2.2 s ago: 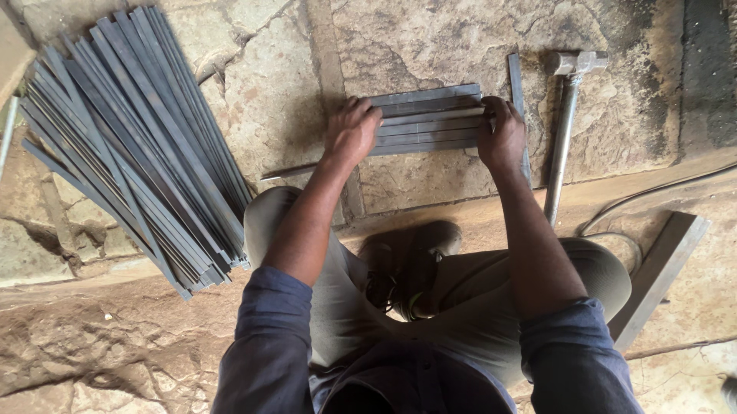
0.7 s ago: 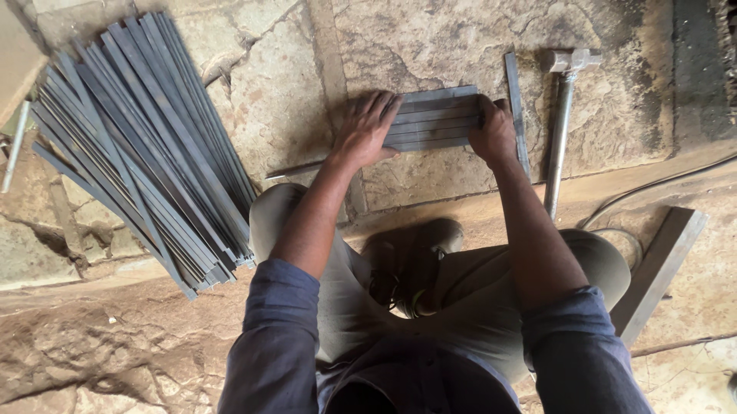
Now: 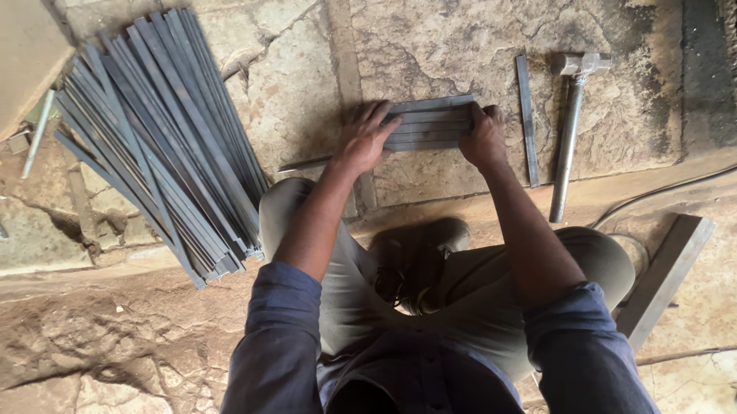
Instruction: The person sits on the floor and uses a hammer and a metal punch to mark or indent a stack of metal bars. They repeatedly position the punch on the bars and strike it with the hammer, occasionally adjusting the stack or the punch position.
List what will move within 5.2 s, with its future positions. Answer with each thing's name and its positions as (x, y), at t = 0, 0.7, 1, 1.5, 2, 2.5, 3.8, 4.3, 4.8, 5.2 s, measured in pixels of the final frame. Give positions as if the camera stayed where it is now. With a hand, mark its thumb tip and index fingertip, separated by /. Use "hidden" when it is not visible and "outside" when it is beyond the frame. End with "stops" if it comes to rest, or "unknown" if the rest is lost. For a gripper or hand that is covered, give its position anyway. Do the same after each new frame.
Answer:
set of short flat metal bars: (419, 124) (413, 128) (411, 127) (410, 127) (404, 130) (394, 137) (391, 142) (393, 139) stops
single flat metal bar: (527, 121) (527, 121) (527, 121) (527, 121) (527, 121) (527, 121) (527, 121) (520, 119) (495, 127) (454, 145)
left hand: (391, 156)/(400, 115) (367, 139)/(383, 131) (362, 130)/(379, 110) (389, 169)/(390, 117) (382, 167)/(379, 112) (369, 148)/(356, 100) (366, 167)/(364, 114) (373, 170)/(365, 111) stops
right hand: (470, 131)/(473, 105) (470, 131)/(473, 110) (468, 129)/(469, 110) (464, 123)/(466, 104) (459, 126)/(459, 110) (454, 134)/(451, 110) (400, 174)/(408, 131) (497, 118)/(519, 105) (499, 135)/(495, 131) (460, 165)/(455, 145)

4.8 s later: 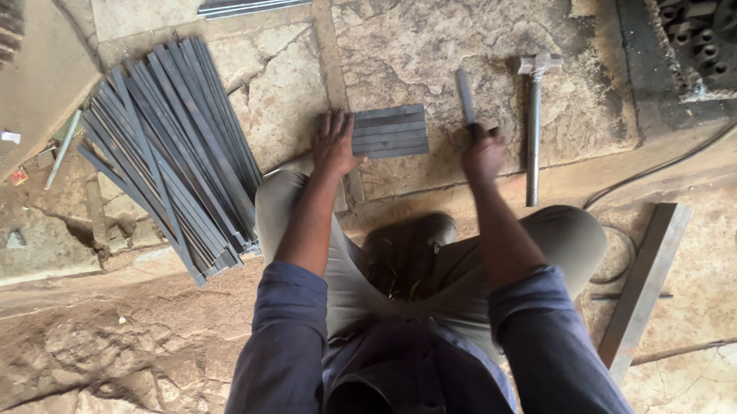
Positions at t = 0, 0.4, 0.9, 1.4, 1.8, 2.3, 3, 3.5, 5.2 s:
single flat metal bar: (472, 124) (435, 142) (433, 143) (434, 142) (432, 144) (435, 139) (466, 130) stops
pointed metal punch: (283, 167) (283, 167) (283, 167) (283, 167) (283, 167) (283, 167) (292, 157) (273, 154) (334, 220)
left hand: (367, 163)/(348, 112) (366, 166)/(348, 112) (364, 168)/(347, 114) (357, 160)/(340, 107) (351, 168)/(344, 118) (354, 135)/(332, 101) (285, 158)/(288, 154) (277, 147)/(269, 141) (324, 179)/(317, 158)
right hand: (474, 130)/(471, 127) (440, 158)/(435, 140) (436, 156)/(433, 143) (438, 156)/(434, 142) (435, 161)/(431, 142) (440, 152)/(433, 140) (520, 141)/(546, 136) (520, 149)/(541, 148) unknown

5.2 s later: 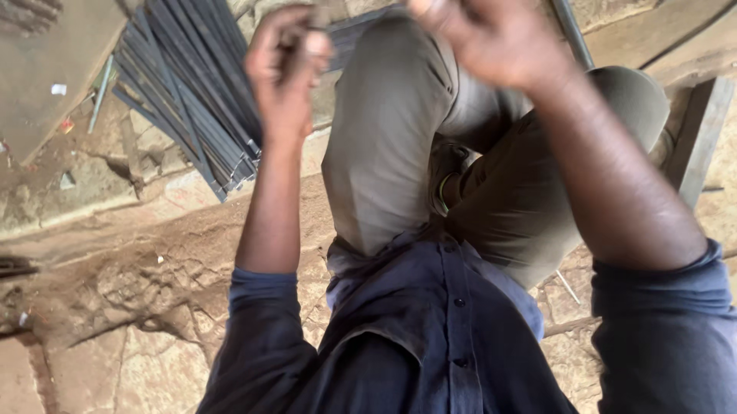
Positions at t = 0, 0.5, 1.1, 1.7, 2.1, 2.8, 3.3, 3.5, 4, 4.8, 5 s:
pointed metal punch: (317, 25) (440, 106) (420, 149) (432, 155) (436, 158) (429, 161) (428, 183) (363, 259) outside (456, 314) (442, 291)
smartphone in orange-brown case: hidden hidden hidden hidden hidden (314, 270) (300, 293) (293, 291) (364, 328) hidden hidden
left hand: (320, 43)/(311, 22) (352, 144)/(350, 136) (317, 242)/(323, 235) (324, 234)/(338, 228) (327, 246)/(339, 240) (334, 283)/(326, 256) (307, 322)/(312, 283) (287, 343)/(319, 274) (369, 342)/(392, 301) (263, 51)/(279, 54) (270, 97)/(285, 92)

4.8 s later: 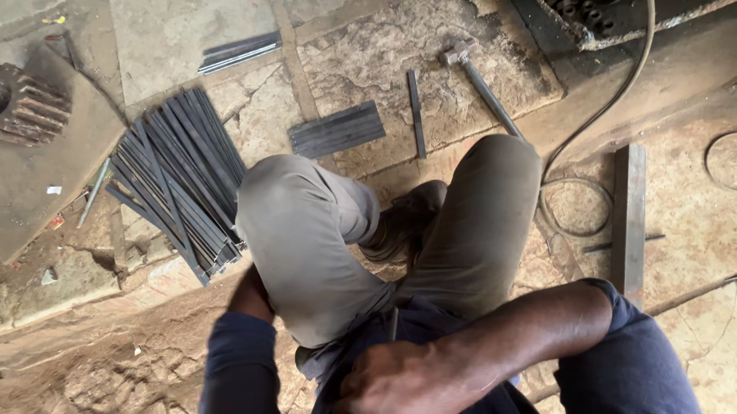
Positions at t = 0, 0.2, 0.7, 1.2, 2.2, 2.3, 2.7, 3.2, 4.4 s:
metal-handled hammer: (485, 92) (485, 92) (485, 92) (485, 92) (492, 94) (483, 92) (423, 92) (408, 107) (403, 106)
pointed metal punch: (394, 329) (389, 318) (321, 339) (343, 121) (299, 120) (301, 122) (299, 130) (298, 125) (303, 123)
left hand: (245, 142)/(258, 144) (249, 175)/(263, 173) (227, 220)/(248, 209) (353, 150)/(348, 130) (304, 117)/(298, 121) (306, 118)/(300, 121) (305, 126)/(290, 124) (301, 121)/(286, 121) (312, 120)/(300, 118)
right hand: outside (359, 400)/(344, 395) (326, 349)/(313, 347) (330, 118)/(323, 108) (480, 95)/(496, 90) (476, 87)/(487, 90) (424, 68)/(423, 82) (407, 91)/(408, 104) (401, 96)/(402, 110)

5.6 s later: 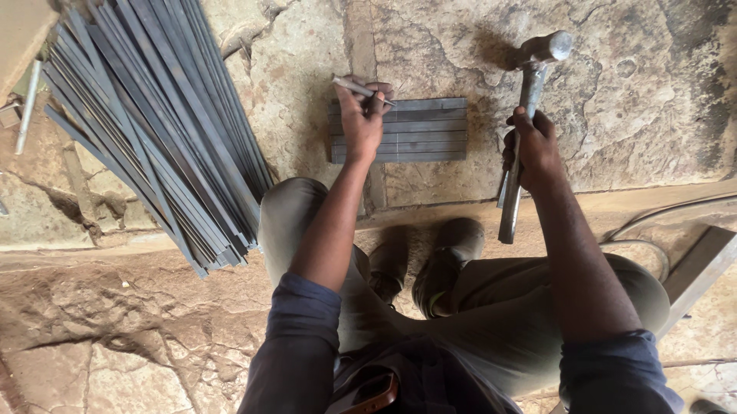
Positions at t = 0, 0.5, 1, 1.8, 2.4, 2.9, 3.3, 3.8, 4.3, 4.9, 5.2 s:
metal-handled hammer: (523, 131) (513, 138) (641, 134) (437, 248) (437, 242) (438, 244) (533, 196) (481, 167) (433, 234) stops
pointed metal punch: (363, 91) (384, 85) (404, 100) (364, 92) (366, 99) (375, 100) (401, 107) (404, 111) (371, 97) stops
left hand: (377, 93)/(362, 80) (395, 96)/(390, 85) (406, 104)/(403, 85) (380, 96)/(367, 87) (381, 103)/(367, 90) (389, 104)/(380, 93) (408, 106)/(405, 98) (406, 109)/(406, 95) (386, 99)/(376, 89) stops
right hand: (520, 108)/(512, 122) (503, 110)/(498, 125) (573, 128)/(534, 121) (414, 230)/(421, 235) (415, 226)/(424, 232) (415, 225)/(424, 230) (509, 193)/(504, 183) (448, 166)/(462, 172) (413, 221)/(423, 237) (414, 215)/(426, 232) (414, 216)/(425, 230)

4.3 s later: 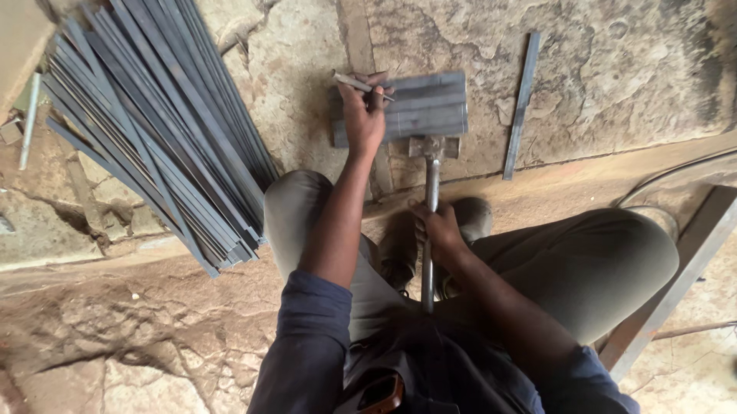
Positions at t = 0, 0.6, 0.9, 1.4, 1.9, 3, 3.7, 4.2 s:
metal-handled hammer: (431, 216) (431, 213) (431, 213) (431, 215) (458, 201) (432, 219) (427, 209) (428, 208)
right hand: (411, 205)/(421, 219) (411, 199)/(423, 214) (411, 199)/(422, 212) (411, 202)/(421, 214) (449, 186)/(446, 200) (422, 193)/(423, 210) (421, 184)/(420, 205) (420, 185)/(419, 205)

